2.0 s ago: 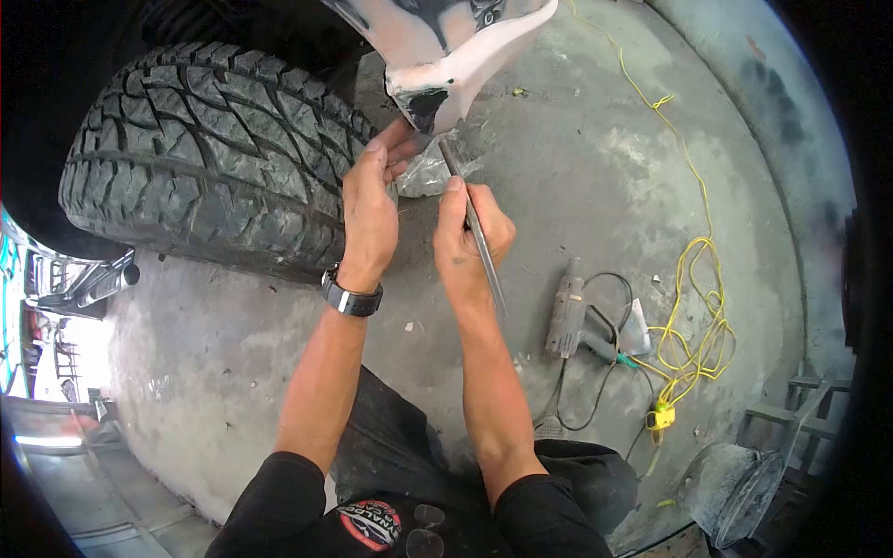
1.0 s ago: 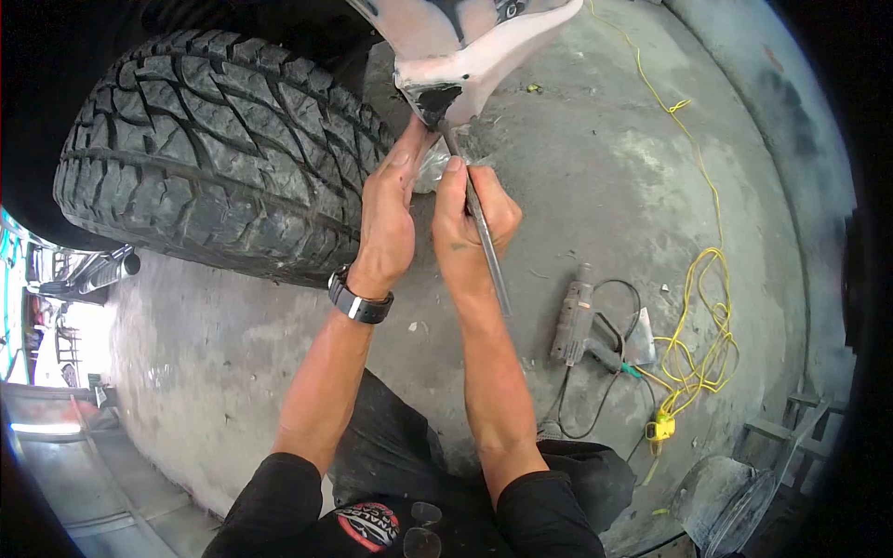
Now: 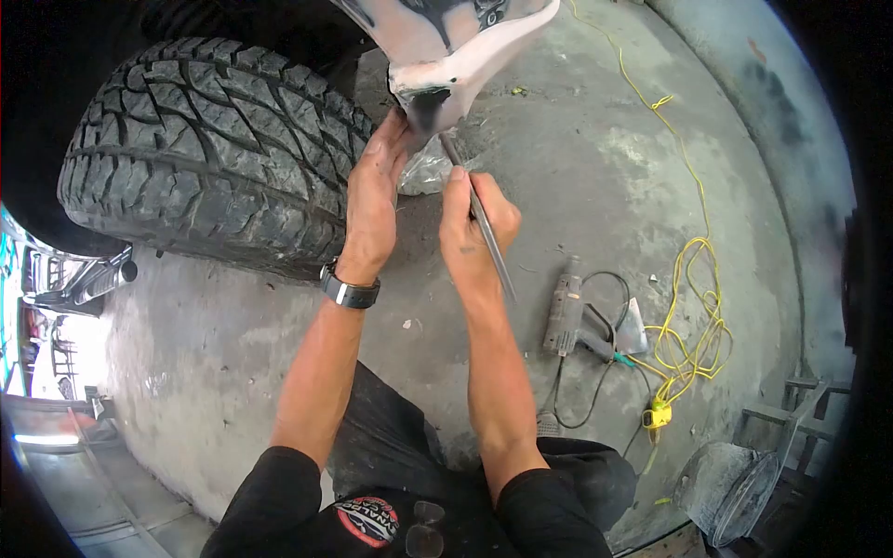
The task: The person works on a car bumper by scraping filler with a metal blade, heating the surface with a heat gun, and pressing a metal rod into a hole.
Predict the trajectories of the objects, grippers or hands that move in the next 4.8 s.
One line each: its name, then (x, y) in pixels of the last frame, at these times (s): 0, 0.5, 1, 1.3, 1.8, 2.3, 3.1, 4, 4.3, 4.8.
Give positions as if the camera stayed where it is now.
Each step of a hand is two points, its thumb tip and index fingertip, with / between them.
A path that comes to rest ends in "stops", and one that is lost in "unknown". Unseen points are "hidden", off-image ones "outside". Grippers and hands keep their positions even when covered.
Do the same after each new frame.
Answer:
T-shaped metal rod: (483, 223) (475, 219) (464, 215) (461, 212) (477, 225) (468, 221) (471, 218) (465, 221) (462, 220) (511, 234)
left hand: (376, 138)/(402, 111) (391, 148)/(407, 112) (389, 154)/(407, 114) (388, 153)/(407, 113) (389, 150)/(404, 109) (394, 152)/(408, 110) (380, 148)/(404, 116) (378, 138)/(415, 118) (388, 146)/(417, 116) (432, 163)/(400, 127)
right hand: (457, 170)/(461, 198) (450, 158)/(454, 185) (441, 148)/(446, 179) (439, 147)/(444, 179) (449, 165)/(455, 193) (443, 153)/(445, 182) (445, 152)/(452, 183) (446, 166)/(448, 192) (442, 162)/(444, 190) (489, 186)/(472, 211)

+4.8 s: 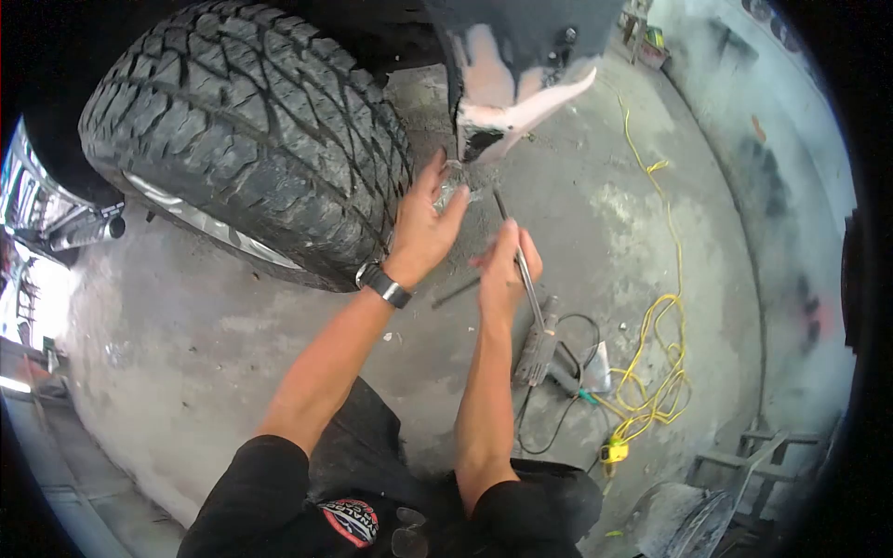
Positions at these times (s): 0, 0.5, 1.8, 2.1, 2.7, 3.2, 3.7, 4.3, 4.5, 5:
T-shaped metal rod: (522, 265) (516, 300) (518, 251) (530, 247) (533, 238) (535, 249) (537, 252) (538, 247) (556, 256) (594, 300)
left hand: (465, 191)/(440, 152) (472, 166)/(440, 147) (425, 151)/(447, 141) (418, 154)/(451, 143) (398, 155)/(451, 141) (400, 148)/(442, 138) (417, 153)/(452, 137) (406, 151)/(461, 137) (421, 146)/(454, 138) (490, 134)/(457, 105)
right hand: (511, 221)/(491, 240) (510, 259)/(498, 280) (488, 196)/(484, 220) (494, 187)/(491, 213) (494, 179)/(492, 205) (493, 194)/(493, 220) (498, 190)/(495, 217) (496, 177)/(496, 205) (506, 191)/(503, 217) (567, 252)/(553, 275)

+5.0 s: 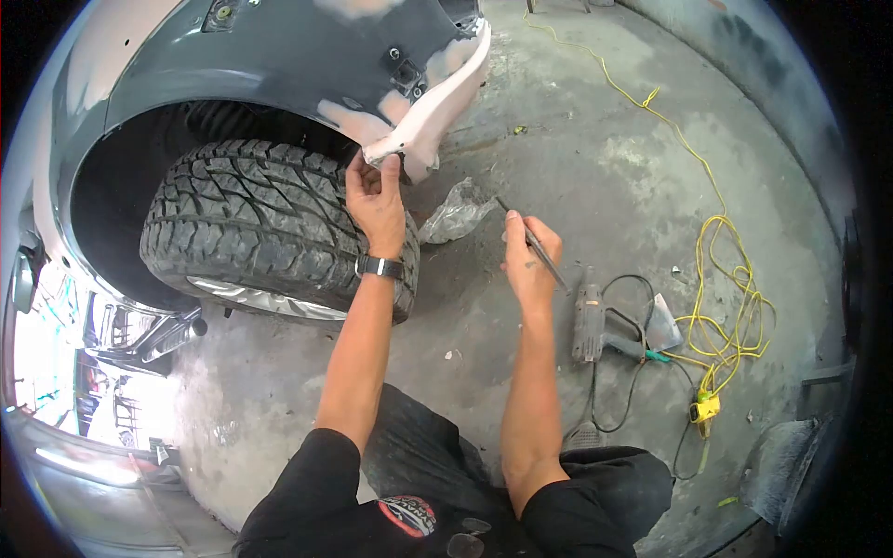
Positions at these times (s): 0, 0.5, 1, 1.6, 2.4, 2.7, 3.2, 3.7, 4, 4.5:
T-shaped metal rod: (536, 246) (521, 260) (454, 257) (506, 280) (516, 372) stops
flat metal scraper blade: (663, 325) (663, 325) (663, 325) (663, 325) (663, 325) (659, 323) (407, 216) (356, 199) (355, 197) (375, 201)
left hand: (393, 157)/(370, 149) (482, 279)/(470, 259) (372, 208)/(388, 190) (447, 205)/(448, 189) (471, 252)/(480, 237) (467, 306)/(471, 285) (365, 273)/(377, 262) (330, 296)/(343, 283) (331, 297)/(343, 283) (346, 294)/(355, 280)
right hand: (514, 215)/(516, 241) (493, 241)/(491, 263) (453, 229)/(457, 253) (494, 255)/(497, 270) (659, 319)/(662, 317) (672, 332)/(681, 329) (436, 237)/(460, 204) (373, 222)/(405, 189) (379, 216)/(408, 186) (420, 221)/(435, 195)

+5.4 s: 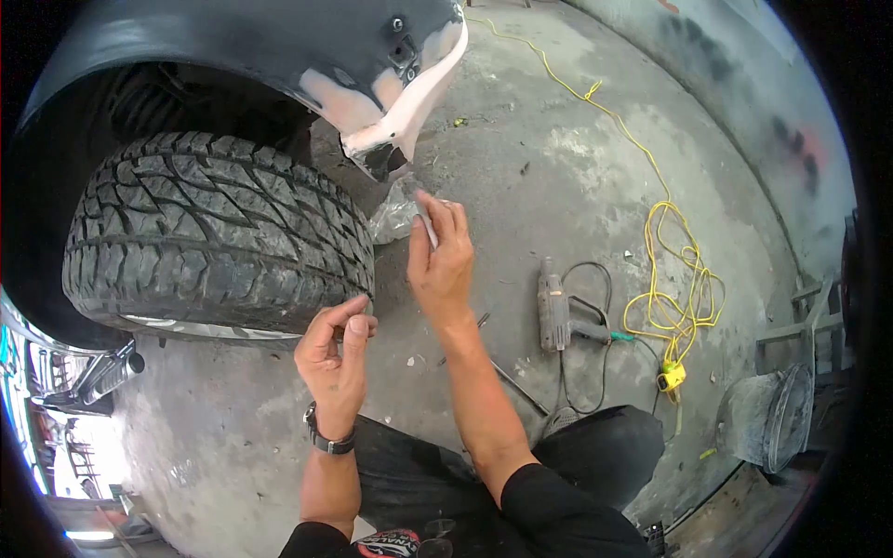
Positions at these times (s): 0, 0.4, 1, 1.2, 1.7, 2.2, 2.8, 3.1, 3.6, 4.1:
flat metal scraper blade: (426, 220) (391, 159) (368, 183) (367, 191) (369, 192) (370, 210) (439, 206) (432, 199) (376, 188) (360, 189)
left hand: (356, 317)/(361, 300) (388, 310)/(387, 293) (399, 324)/(393, 305) (406, 324)/(400, 303) unknown
right hand: (427, 222)/(428, 203) (461, 140)/(439, 133) (453, 159)/(432, 153) (453, 162)/(438, 156) (453, 166)/(434, 156) (447, 184)/(430, 175) (434, 219)/(422, 204) (414, 229)/(411, 205) (375, 203)/(377, 168) (357, 204)/(382, 161)

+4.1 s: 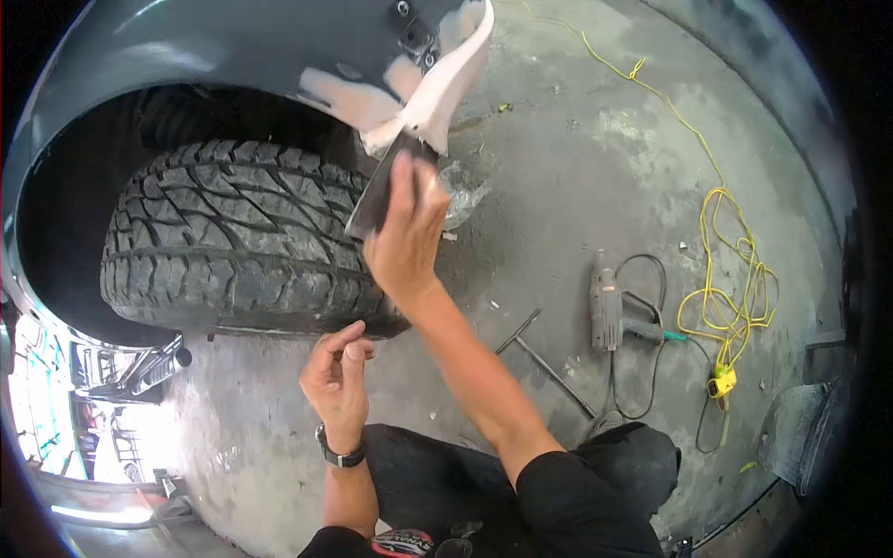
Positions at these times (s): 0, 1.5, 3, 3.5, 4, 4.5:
flat metal scraper blade: (386, 188) (471, 204) (465, 191) (441, 180) (513, 243) (649, 357)
left hand: (352, 342)/(358, 326) (325, 324)/(339, 305) (351, 328)/(357, 314) (359, 320)/(372, 312) (406, 273)/(387, 245) (454, 199)/(403, 183)
right hand: (386, 203)/(404, 157) (447, 214)/(470, 202) (443, 212)/(452, 191) (417, 198)/(455, 163) (512, 258)/(519, 239) (655, 358)/(664, 344)

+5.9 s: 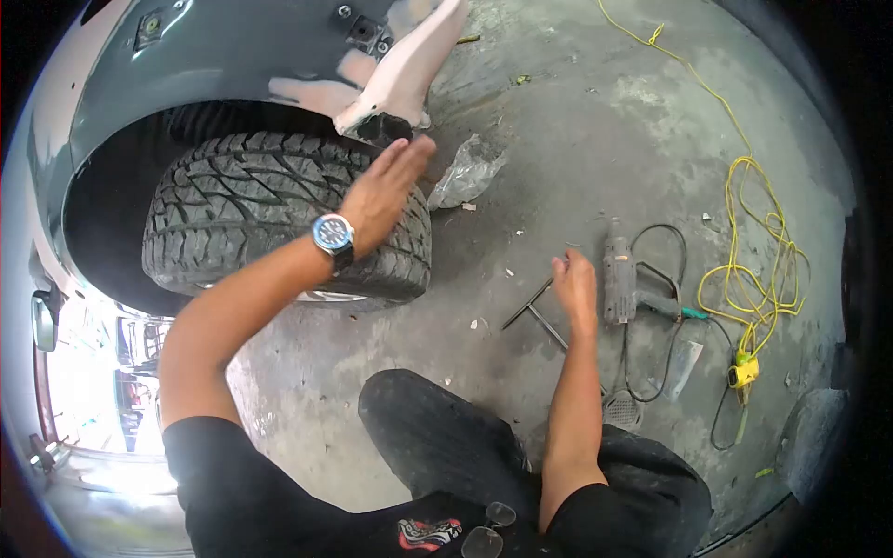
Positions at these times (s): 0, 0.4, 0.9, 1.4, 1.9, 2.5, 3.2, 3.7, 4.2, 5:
gray heat gun: (619, 280) (619, 280) (619, 280) (619, 280) (621, 204) (574, 178) (467, 238) (470, 228) (463, 228) (463, 226)
left hand: (395, 198)/(426, 160) (368, 244)/(355, 178) (498, 317)/(487, 287) (496, 280)/(489, 248) (401, 139)/(352, 143) (379, 175)/(358, 189) (426, 255)/(461, 248) (432, 268)/(441, 227) (426, 269)/(438, 227) (423, 260)/(441, 224)
right hand: (557, 262)/(566, 255) (567, 286)/(576, 286) (606, 278)/(615, 272) (629, 312)/(639, 290) (596, 238)/(601, 241) (566, 260)/(558, 246) (503, 304)/(500, 252) (474, 271)/(472, 247) (463, 270)/(464, 244) (462, 267)/(468, 257)

